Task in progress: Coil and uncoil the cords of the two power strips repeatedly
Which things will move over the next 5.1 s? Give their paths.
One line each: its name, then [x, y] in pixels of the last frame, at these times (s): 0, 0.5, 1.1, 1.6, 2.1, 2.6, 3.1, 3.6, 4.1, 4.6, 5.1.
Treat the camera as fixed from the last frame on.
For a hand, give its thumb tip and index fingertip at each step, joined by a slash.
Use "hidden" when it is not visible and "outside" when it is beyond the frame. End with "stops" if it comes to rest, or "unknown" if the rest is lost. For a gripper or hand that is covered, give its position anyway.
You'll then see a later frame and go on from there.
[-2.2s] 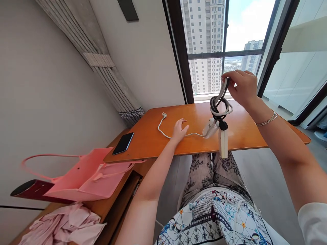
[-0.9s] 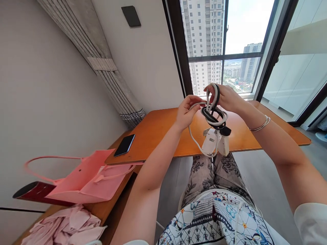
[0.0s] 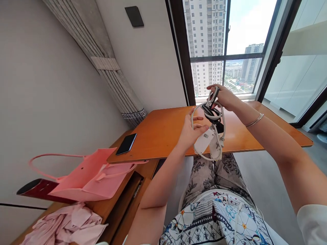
cream power strip with black cord: [216, 148] [213, 148] [212, 149] [175, 148] [161, 142] [162, 143] [157, 136] [156, 139] stops
white power strip with white cord: [204, 142] [206, 133] [203, 133] hidden [149, 132] [152, 132] stops
left hand: [207, 125]/[196, 109] [216, 130]/[198, 110] [212, 138]/[196, 118] [183, 132]/[178, 121] [167, 127]/[157, 123] [166, 139]/[162, 122] [162, 132]/[157, 121] [180, 131]/[175, 121] [196, 133]/[194, 129] [194, 132]/[192, 128] [194, 133]/[193, 131]
right hand: [209, 87]/[207, 90] [208, 80]/[204, 87] [211, 85]/[206, 91] [203, 113]/[202, 112] [206, 132]/[205, 130] [210, 136]/[208, 135] [211, 138]/[209, 137] [213, 136]/[210, 136] [221, 138]/[223, 133] unknown

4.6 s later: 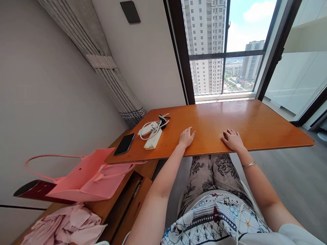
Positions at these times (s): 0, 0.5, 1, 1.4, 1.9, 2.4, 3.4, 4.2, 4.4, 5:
white power strip with white cord: [147, 129] [147, 129] [147, 129] [147, 129] [147, 129] [147, 129] [147, 129] [147, 129] [147, 129] [139, 137]
left hand: [194, 131]/[192, 128] [193, 132]/[193, 130] [193, 133]/[193, 132] [193, 133]/[194, 132] [193, 134]/[194, 132] [193, 134]/[194, 132] [193, 136]/[194, 134] [193, 141]/[194, 138] [194, 142]/[194, 138] [161, 133]/[153, 126]

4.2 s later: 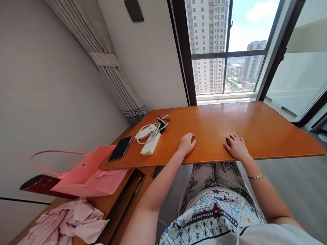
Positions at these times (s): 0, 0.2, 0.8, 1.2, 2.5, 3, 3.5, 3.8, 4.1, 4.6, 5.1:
cream power strip with black cord: [151, 144] [151, 144] [153, 142] [151, 140] [176, 147] [175, 147] [176, 148] [177, 147] [177, 147] [179, 147] [180, 148]
white power strip with white cord: [145, 133] [145, 133] [142, 134] [143, 134] [190, 132] [192, 132] [195, 131] [198, 131] stops
left hand: [194, 140]/[195, 137] [195, 140]/[195, 137] [162, 131]/[155, 124] [160, 133]/[159, 130] [204, 136]/[202, 136] [211, 136]/[207, 138] [211, 141]/[211, 136] [209, 143]/[212, 138] [209, 143]/[212, 138] [208, 133]/[209, 135] [207, 132]/[208, 134]
right hand: [224, 143]/[226, 137] [224, 144]/[226, 138] [224, 144]/[226, 138] [224, 144]/[226, 138] [215, 141]/[214, 132] [217, 139]/[216, 138] [214, 137]/[216, 128] [217, 130]/[211, 128] [214, 133]/[209, 134] [209, 134]/[214, 135] [219, 134]/[214, 133]

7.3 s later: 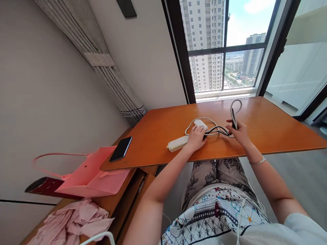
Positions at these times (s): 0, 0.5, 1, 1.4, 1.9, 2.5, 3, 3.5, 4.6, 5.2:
cream power strip with black cord: [179, 143] [177, 141] [172, 138] [174, 136] [171, 129] [171, 128] [172, 127] [187, 126] [204, 129] [205, 127]
white power strip with white cord: [200, 125] [197, 123] [196, 119] [196, 119] [191, 119] stops
left hand: [205, 140]/[207, 129] [197, 134]/[200, 129] [192, 132]/[191, 121] [190, 133]/[188, 122] [183, 128]/[181, 119] [187, 125]/[185, 119] [186, 121]/[182, 121] [189, 127]/[188, 120] [207, 117]/[212, 117] [209, 132]/[207, 125]
right hand: [226, 124]/[227, 121] [238, 126]/[237, 125] [243, 116]/[238, 115] [232, 120]/[230, 119] [227, 131]/[226, 130] [227, 124]/[223, 123] [224, 115]/[221, 115] [227, 103]/[228, 101] [211, 125]/[208, 120] [212, 129]/[211, 120]

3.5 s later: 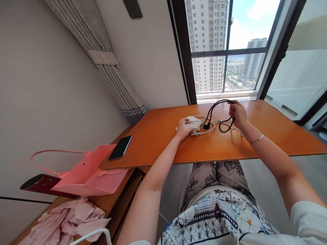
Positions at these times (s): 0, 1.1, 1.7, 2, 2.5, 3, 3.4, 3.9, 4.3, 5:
cream power strip with black cord: [188, 127] [206, 130] [206, 129] [204, 129] [210, 126] [210, 126] [223, 117] [222, 111] [224, 141] [187, 146]
left hand: [190, 128]/[189, 121] [209, 119]/[213, 119] [211, 134]/[208, 126] [202, 122]/[201, 124] [165, 104]/[168, 110] [177, 112]/[183, 118] [196, 119]/[199, 123] [209, 122]/[206, 125] [215, 102]/[220, 112] [179, 89]/[188, 103]
right hand: [229, 106]/[229, 103] [213, 127]/[209, 121] [213, 130]/[212, 122] [219, 117]/[219, 118] [233, 130]/[227, 130] [223, 129]/[227, 129] [230, 102]/[230, 105] [235, 84]/[242, 83] [221, 105]/[232, 99] [223, 121]/[221, 117]

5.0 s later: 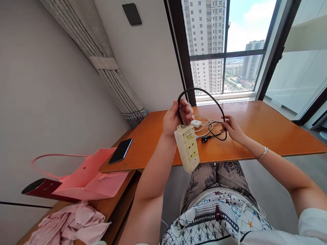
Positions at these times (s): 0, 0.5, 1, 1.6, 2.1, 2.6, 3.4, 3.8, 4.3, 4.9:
cream power strip with black cord: [187, 148] [206, 139] [212, 155] [213, 160] [210, 170] [194, 161] [195, 158] [201, 160] [205, 161] [202, 162]
left hand: [178, 92]/[187, 105] [197, 105]/[198, 117] [214, 120]/[214, 128] [209, 121]/[206, 134] [196, 116]/[194, 133] [153, 107]/[169, 120] [178, 109]/[185, 122] [193, 118]/[194, 128] [189, 113]/[193, 129] [185, 110]/[190, 128]
right hand: [223, 122]/[221, 118] [219, 131]/[211, 126] [211, 132]/[208, 123] [221, 121]/[218, 122] [220, 122]/[219, 126] [223, 136]/[219, 132] [217, 155]/[209, 150] [212, 160]/[202, 155] [209, 159]/[206, 154] [219, 128]/[210, 115]

